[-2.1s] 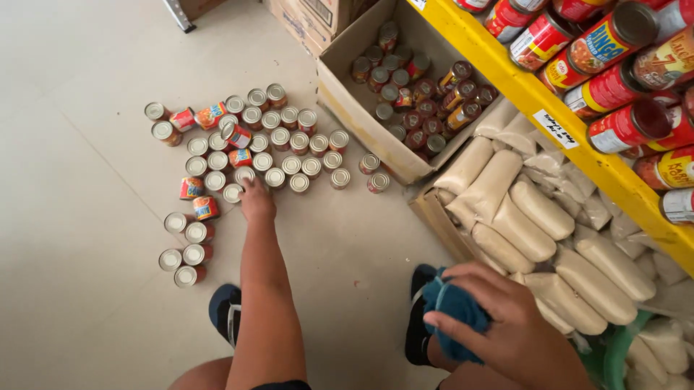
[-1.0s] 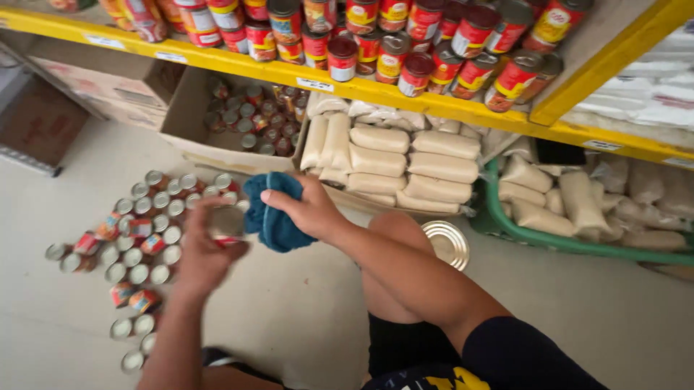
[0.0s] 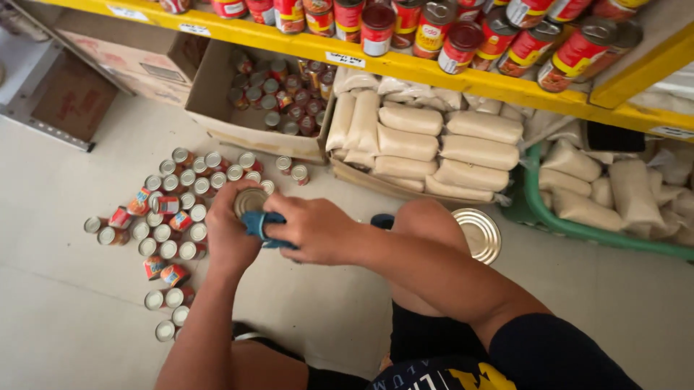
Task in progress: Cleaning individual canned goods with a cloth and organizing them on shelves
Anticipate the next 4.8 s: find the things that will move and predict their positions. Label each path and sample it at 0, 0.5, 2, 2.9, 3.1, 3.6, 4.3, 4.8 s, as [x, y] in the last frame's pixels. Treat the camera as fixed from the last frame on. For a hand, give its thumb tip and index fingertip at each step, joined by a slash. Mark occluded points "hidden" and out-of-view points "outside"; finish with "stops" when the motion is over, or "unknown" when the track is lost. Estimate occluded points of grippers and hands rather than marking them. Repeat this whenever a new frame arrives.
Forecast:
blue cloth: [266, 227] [261, 229] [286, 217] [247, 232] [249, 206] [242, 222] [286, 187] [239, 181]
small can with red and yellow label: [250, 204] [244, 208] [206, 195] [237, 210] [237, 205] [246, 203] [229, 188] [227, 195]
left hand: [270, 212]/[258, 190] [266, 213]/[252, 192] [195, 173]/[204, 179] [222, 180]/[232, 193] [229, 181]/[238, 198] [229, 181]/[239, 192] [194, 167]/[228, 177] [191, 177]/[225, 188]
right hand: [285, 247]/[269, 230] [282, 247]/[266, 236] [282, 216]/[274, 203] [270, 245]/[258, 235] [268, 228]/[259, 212] [265, 244]/[253, 224] [281, 187]/[277, 161] [240, 204]/[244, 183]

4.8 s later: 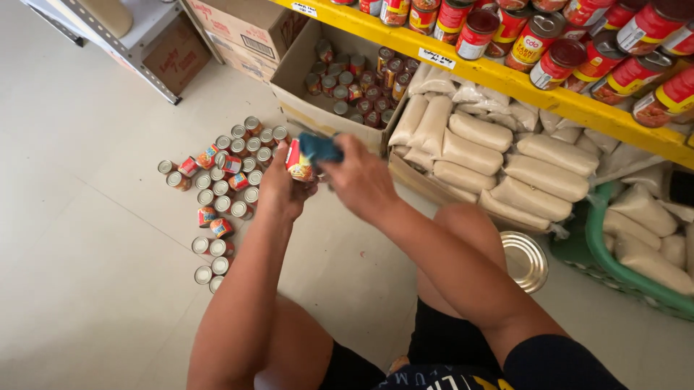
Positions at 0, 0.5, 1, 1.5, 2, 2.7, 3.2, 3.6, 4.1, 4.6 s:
blue cloth: [320, 148] [347, 134] [328, 148] [329, 160] [344, 145] [316, 169] [363, 145] [351, 135] [355, 147] [324, 162]
small can with red and yellow label: [300, 161] [304, 157] [308, 158] [304, 158] [299, 146] [311, 148] [301, 150] [338, 168] [329, 162] [307, 145]
left hand: [276, 138]/[300, 155] [269, 124]/[310, 151] [286, 128]/[308, 151] [281, 130]/[305, 150] [269, 120]/[307, 142] [293, 130]/[307, 143] [282, 127]/[308, 142] [322, 142]/[331, 150] [314, 135]/[329, 146] [289, 132]/[311, 145]
right hand: [315, 169]/[324, 152] [343, 159]/[339, 135] [333, 173]/[329, 160] [332, 182]/[329, 162] [348, 168]/[334, 135] [330, 187]/[316, 165] [361, 135]/[363, 127] [340, 137]/[349, 131] [345, 132]/[348, 131] [320, 181]/[317, 168]

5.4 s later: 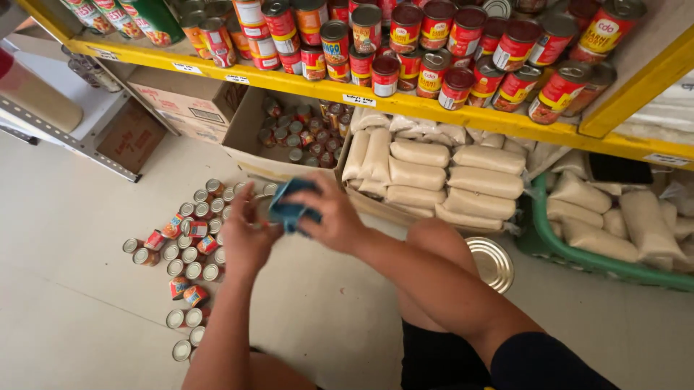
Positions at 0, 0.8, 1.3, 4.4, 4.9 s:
blue cloth: [293, 205] [307, 219] [297, 294] [240, 257] [314, 195]
small can with red and yellow label: [264, 210] [252, 206] [287, 33] hidden hidden
left hand: [284, 225]/[250, 185] [269, 220]/[243, 189] [304, 50]/[274, 11] [228, 262]/[222, 239] [298, 190]/[296, 156]
right hand: [294, 219]/[286, 200] [314, 237]/[316, 229] [318, 301]/[319, 294] [490, 212]/[465, 156] [334, 174]/[298, 185]

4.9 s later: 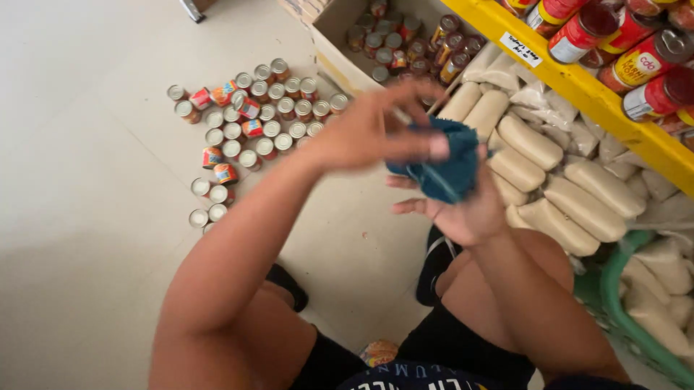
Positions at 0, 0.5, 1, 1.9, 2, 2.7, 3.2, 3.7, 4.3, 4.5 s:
blue cloth: [442, 160] [484, 154] [482, 137] [364, 190] [356, 181] [387, 197] [415, 151] [359, 172] [374, 187] [383, 168]
small red Bingo can: [305, 144] [298, 142] [314, 126] [334, 161] [334, 166] [332, 142] [333, 134] [341, 149] [350, 165] [338, 136]
left hand: [437, 151]/[443, 97] [307, 153]/[288, 135] [328, 133]/[305, 122] [356, 180]/[345, 140] [348, 182]/[345, 146] [353, 163]/[340, 119] [361, 151]/[343, 109] [353, 150]/[357, 127] [347, 174]/[369, 134] [357, 152]/[340, 114]
right hand: [485, 147]/[421, 134] [534, 142]/[511, 133] [533, 108]/[514, 99] [359, 169]/[345, 145] [348, 178]/[337, 155] [390, 165]/[378, 147] [426, 129]/[437, 107] [355, 171]/[337, 153] [383, 162]/[364, 144] [398, 171]/[377, 148]

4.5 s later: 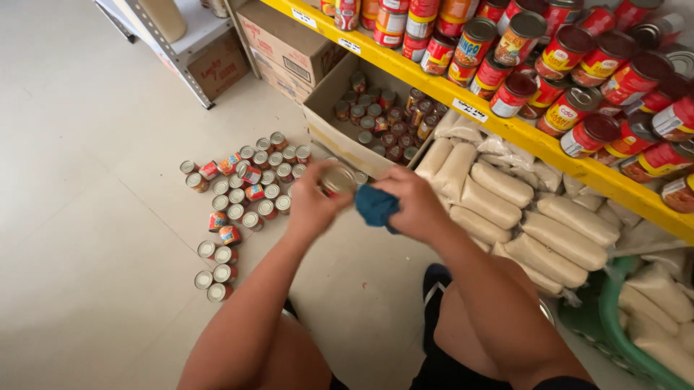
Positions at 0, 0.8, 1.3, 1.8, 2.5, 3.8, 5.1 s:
blue cloth: [376, 206] [341, 208] [344, 217] [362, 218] [352, 206] [388, 180] [361, 199]
small red Bingo can: [337, 182] [325, 185] [321, 186] [306, 184] [327, 192] [315, 175] [343, 174]
left hand: [354, 194]/[338, 166] [325, 160]/[334, 177] [312, 158]/[321, 178] [293, 155]/[322, 166] [322, 164]/[337, 175] [297, 153]/[313, 171] [334, 168]/[342, 161]
right hand: [390, 208]/[370, 190] [333, 217]/[325, 198] [340, 208]/[331, 196] [375, 220]/[353, 203] [348, 198]/[345, 181] [392, 161]/[390, 151] [361, 177]/[361, 155]

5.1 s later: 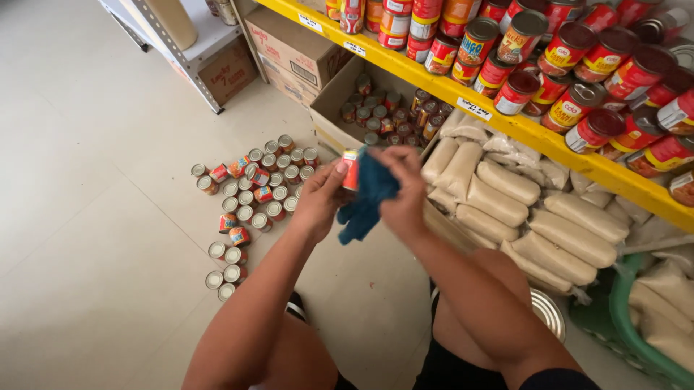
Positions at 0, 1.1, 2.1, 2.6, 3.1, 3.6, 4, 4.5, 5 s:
blue cloth: [369, 195] [369, 189] [354, 200] [362, 194] [381, 173] [388, 179] [357, 211] [344, 232] [367, 192]
small red Bingo can: [350, 171] [346, 181] [339, 176] [336, 178] [341, 181] [349, 182] [341, 184] [313, 177] [321, 177]
left hand: [342, 165]/[350, 159] [339, 162]/[357, 173] [327, 155]/[346, 159] [321, 155]/[343, 151] [318, 149]/[352, 158] [330, 152]/[354, 149] [329, 154]/[352, 159] [285, 155]/[312, 159] [295, 145]/[317, 165]
right hand: [368, 174]/[368, 152] [370, 171]/[366, 146] [345, 193]/[340, 172] [352, 194]/[346, 176] [380, 166]/[385, 146] [390, 168]/[391, 144] [356, 192]/[348, 177] [334, 220]/[328, 212] [374, 186]/[366, 164]

